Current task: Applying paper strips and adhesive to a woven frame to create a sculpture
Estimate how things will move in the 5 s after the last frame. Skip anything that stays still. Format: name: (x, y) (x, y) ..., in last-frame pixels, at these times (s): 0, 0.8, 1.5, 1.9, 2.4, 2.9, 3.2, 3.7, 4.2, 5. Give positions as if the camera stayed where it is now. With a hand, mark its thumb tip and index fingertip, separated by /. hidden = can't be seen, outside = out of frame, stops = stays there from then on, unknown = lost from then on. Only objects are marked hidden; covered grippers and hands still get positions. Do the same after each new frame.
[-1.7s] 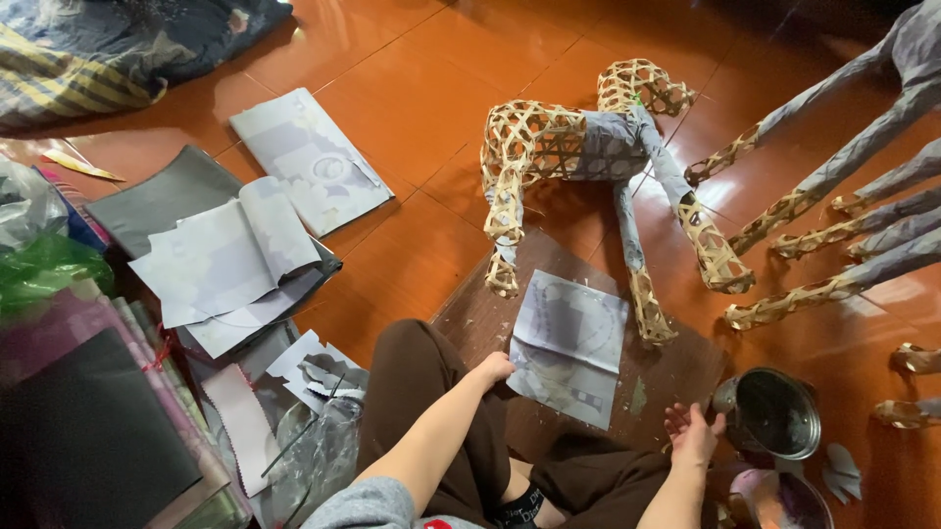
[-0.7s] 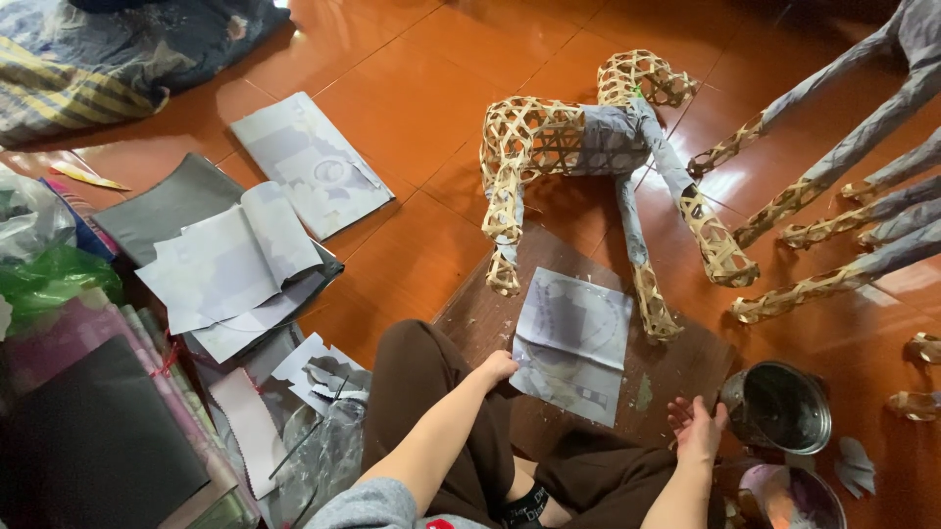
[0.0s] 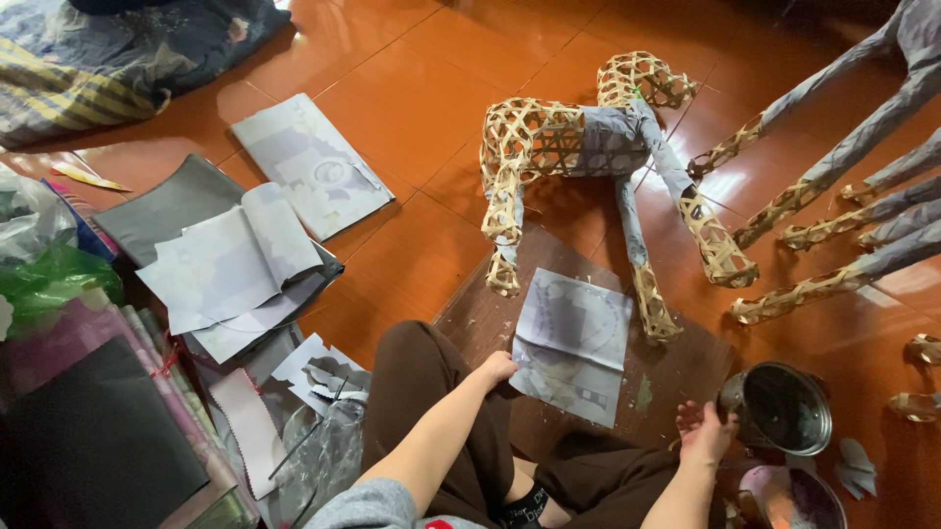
right hand: (708, 401)/(727, 407) (736, 418)/(771, 445) (759, 431)/(759, 440) (764, 434)/(720, 415) (767, 439)/(777, 439) (756, 421)/(762, 416) (721, 413)/(717, 409) (762, 422)/(733, 406) (758, 420)/(734, 411) (755, 418)/(731, 408)

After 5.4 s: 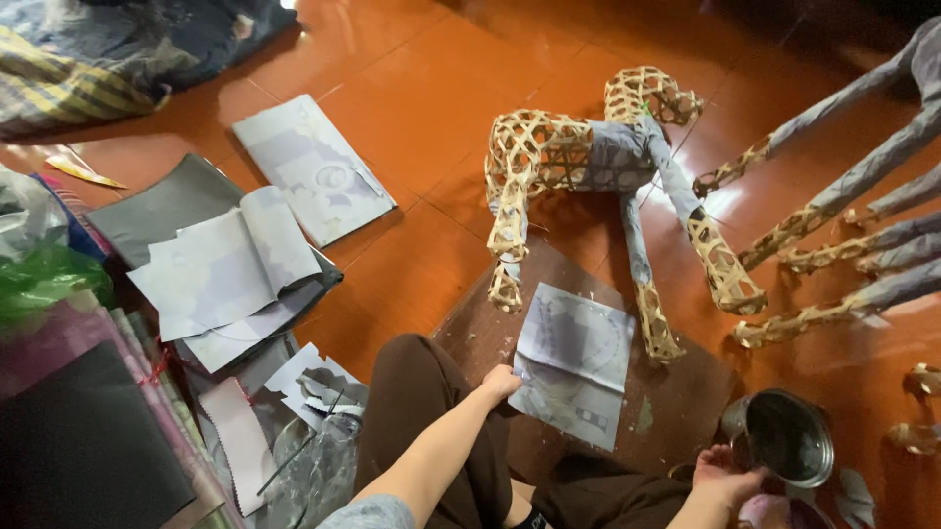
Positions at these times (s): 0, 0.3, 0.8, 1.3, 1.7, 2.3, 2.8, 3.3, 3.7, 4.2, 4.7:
right hand: (767, 463)/(742, 450) (772, 470)/(738, 449) (764, 458)/(738, 445) (770, 473)/(736, 450) (766, 465)/(733, 445) (768, 455)/(734, 430) (745, 443)/(736, 433) (773, 456)/(737, 428) (769, 450)/(738, 426) (740, 440)/(735, 427) (748, 442)/(739, 439)

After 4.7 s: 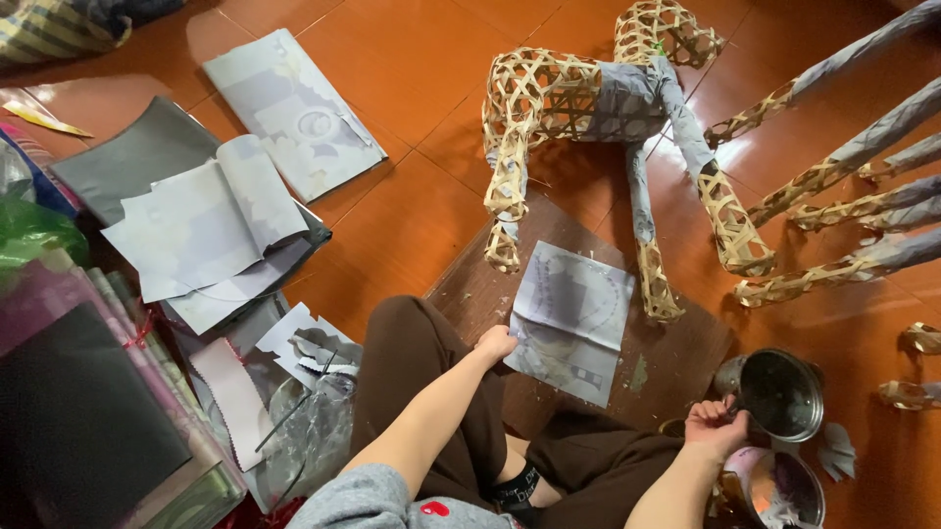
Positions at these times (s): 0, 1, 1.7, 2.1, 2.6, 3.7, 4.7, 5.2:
wooden glue brush stick: (734, 389) (729, 383) (734, 393) (731, 391) (733, 395) (572, 350) (617, 296) (558, 262)
right hand: (741, 406)/(732, 402) (754, 401)/(724, 386) (728, 409)/(731, 404) (723, 410)/(726, 403) (728, 411)/(729, 413) (556, 400)/(571, 375) (605, 309)/(597, 344) (548, 304)/(563, 279)

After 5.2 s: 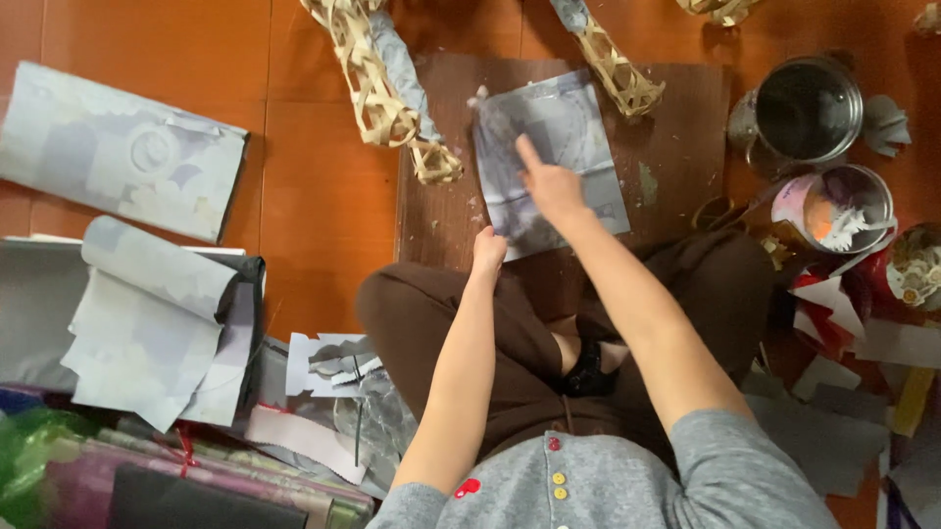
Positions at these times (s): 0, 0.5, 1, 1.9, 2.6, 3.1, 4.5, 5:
woven bamboo animal frame: (375, 59) (375, 59) (375, 59) (375, 59) (375, 59) (375, 59) (375, 59) outside
grey-lilac printed paper sheet: (550, 162) (551, 169) (535, 163) (534, 167) (531, 164) (527, 158) (560, 188) (585, 267)
wooden glue brush stick: (500, 125) (575, 253) (587, 265) (536, 180) (521, 268) (541, 145) hidden hidden
left hand: (503, 241)/(505, 231) (501, 244)/(507, 228) (482, 234)/(485, 220) (486, 241)/(489, 227) (491, 227)/(490, 223) (496, 223)/(493, 216) (546, 228)/(547, 231) (380, 75)/(415, 83)
right hand: (518, 177)/(517, 140) (582, 299)/(584, 281) (589, 309)/(584, 287) (550, 245)/(553, 206) (545, 330)/(546, 282) (552, 202)/(551, 173) (568, 247)/(560, 238) (676, 286)/(663, 282)

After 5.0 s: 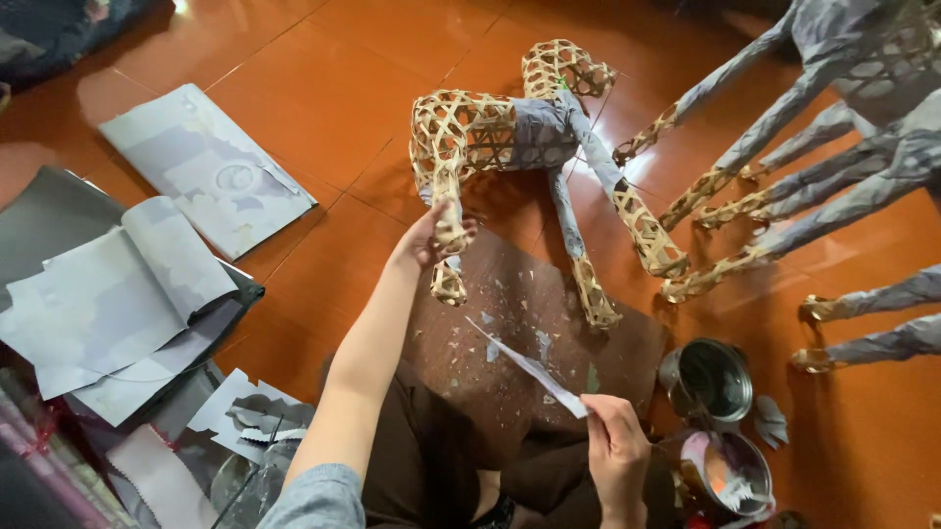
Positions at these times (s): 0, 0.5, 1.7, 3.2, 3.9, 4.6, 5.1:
woven bamboo animal frame: (515, 138) (500, 188) (491, 199) (494, 212) (495, 215) (501, 213) (483, 205)
grey-lilac printed paper sheet: (532, 369) (546, 496) (447, 351) (425, 343) (445, 288) (450, 330) (432, 335)
left hand: (449, 196)/(464, 214) (476, 314)/(477, 315) (400, 319)/(394, 282) (479, 316)/(439, 295) (479, 313)/(441, 284) (460, 318)/(445, 302) (440, 316)/(432, 310)
right hand: (591, 408)/(583, 400) (635, 481)/(608, 466) (452, 230)/(453, 214) (452, 268)/(451, 271) (445, 395)/(464, 349) (471, 343)/(472, 347) (581, 353)/(584, 349)

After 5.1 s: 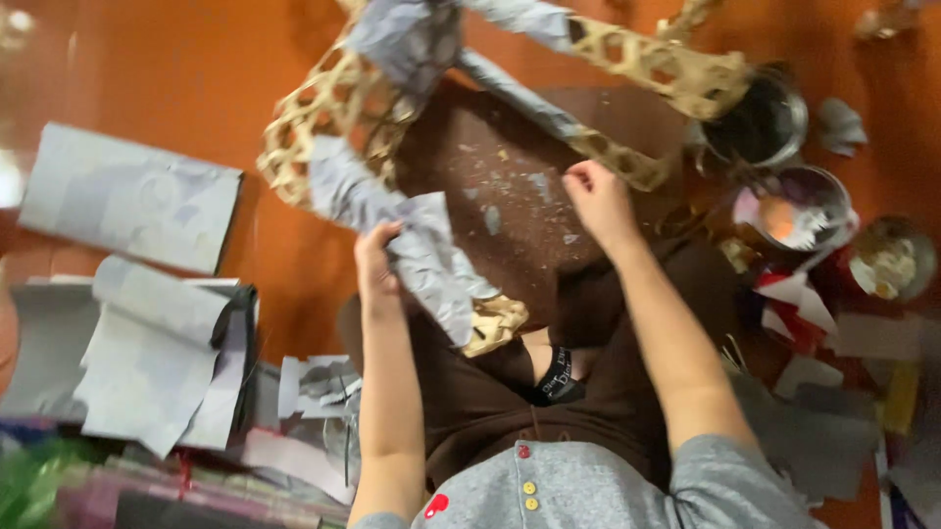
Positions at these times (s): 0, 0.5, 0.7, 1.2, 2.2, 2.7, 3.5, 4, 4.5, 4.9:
woven bamboo animal frame: (375, 73) (347, 84) (344, 90) (339, 100) (327, 113) (330, 107) (330, 101) (337, 98) (318, 93) outside
grey-lilac printed paper sheet: (412, 242) (406, 243) (405, 242) (401, 234) (389, 246) (399, 242) (389, 246) (400, 241) (385, 235) (294, 105)
wooden glue brush stick: hidden hidden hidden (703, 149) (474, 242) (479, 173) (784, 135) (710, 156) hidden hidden
left hand: (406, 222)/(398, 219) (393, 223)/(387, 226) (393, 221)/(392, 222) (393, 218)/(394, 218) (379, 227)/(393, 218) (382, 238)/(401, 201) (343, 245)/(388, 208) (374, 232)/(354, 232) (477, 305)/(485, 280) (383, 142)/(401, 138)
right hand: (565, 178)/(568, 171) (771, 160)/(769, 165) (761, 169)/(759, 165) (706, 180)/(694, 182) (530, 252)/(516, 249) (528, 208)/(521, 201) (772, 197)/(777, 174) (692, 177)/(695, 159) (636, 201)/(631, 200) (634, 203)/(629, 203)

